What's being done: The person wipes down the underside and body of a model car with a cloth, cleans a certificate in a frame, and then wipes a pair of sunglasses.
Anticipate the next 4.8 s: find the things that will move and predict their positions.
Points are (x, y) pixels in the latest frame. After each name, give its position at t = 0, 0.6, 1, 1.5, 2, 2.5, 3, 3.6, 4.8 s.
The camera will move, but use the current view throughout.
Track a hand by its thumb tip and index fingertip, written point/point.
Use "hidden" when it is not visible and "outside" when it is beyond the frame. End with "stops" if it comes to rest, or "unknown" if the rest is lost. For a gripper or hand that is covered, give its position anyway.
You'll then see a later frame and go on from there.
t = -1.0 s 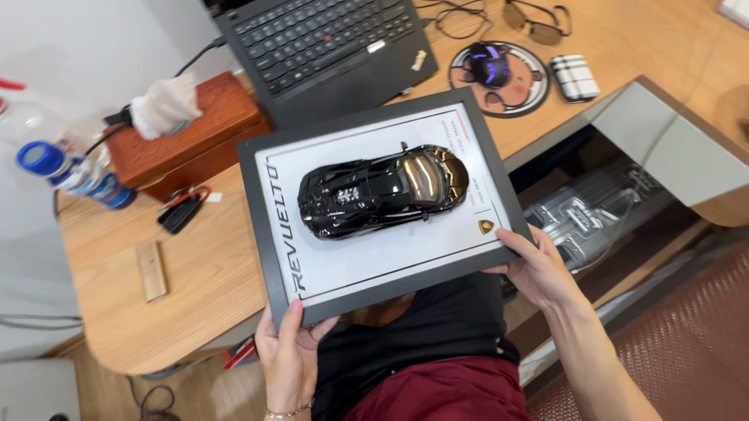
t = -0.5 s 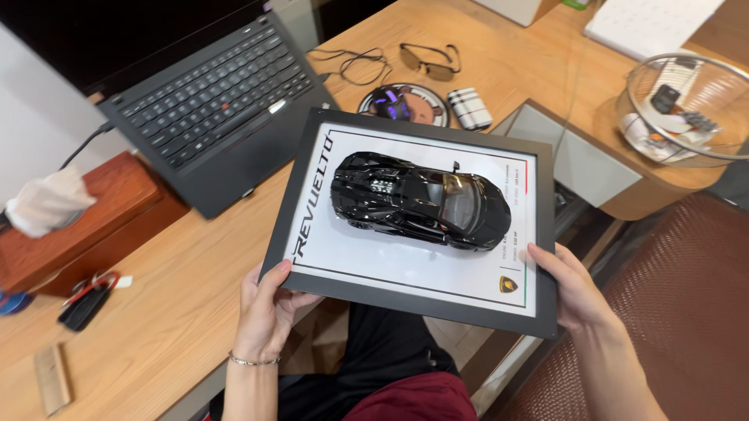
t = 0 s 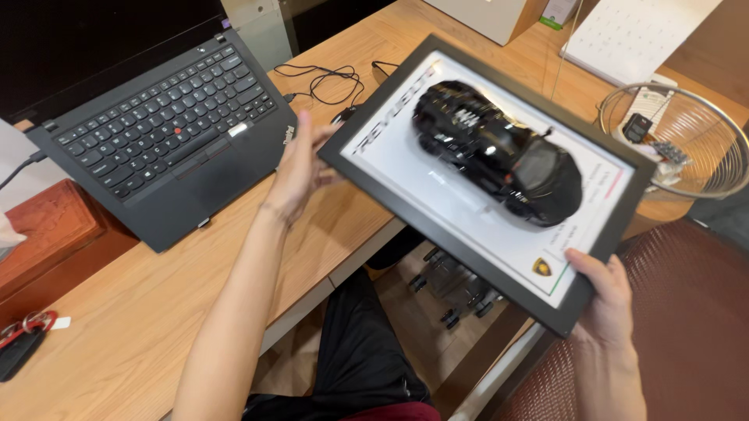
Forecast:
framed black model car: (489, 175) (578, 54) (547, 40) (491, 57) (427, 72) (428, 67) (426, 61) (429, 55) (317, 99)
sunglasses: (360, 104) (360, 104) (432, 110) (405, 122) (327, 224) (329, 247) (328, 245) (328, 243) (274, 299)
left hand: (308, 119)/(346, 134) (417, 120)/(415, 89) (415, 114)/(420, 96) (378, 142)/(378, 125) (312, 238)/(306, 212) (302, 269)/(300, 241) (300, 267)/(296, 242) (301, 270)/(296, 241) (262, 339)/(244, 325)
right hand: (573, 255)/(560, 237) (608, 179)/(602, 160) (585, 148)/(577, 136) (544, 118)/(534, 107) (473, 102)/(473, 95) (473, 98)/(475, 93) (473, 94)/(468, 99) (488, 92)/(483, 114) unknown

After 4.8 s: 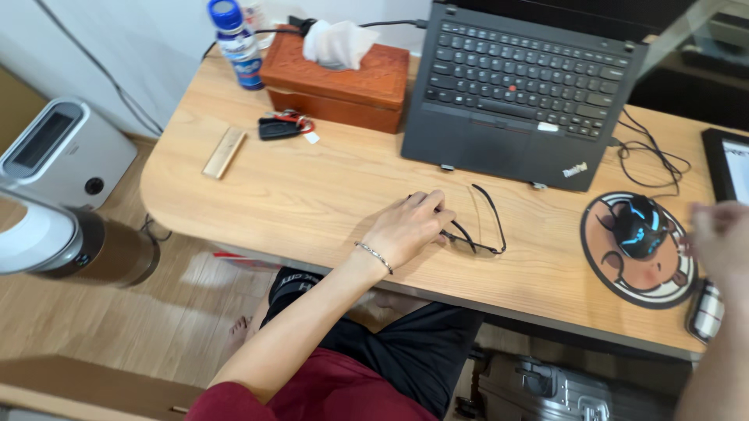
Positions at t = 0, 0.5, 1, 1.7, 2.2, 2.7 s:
sunglasses: (472, 232) (404, 212) (349, 189) (351, 184) (349, 166) (296, 154)
left hand: (444, 244)/(446, 223) (370, 208)/(378, 193) (318, 182)/(320, 181) (297, 129)/(305, 128) (300, 153)/(307, 149) (255, 148)/(277, 144)

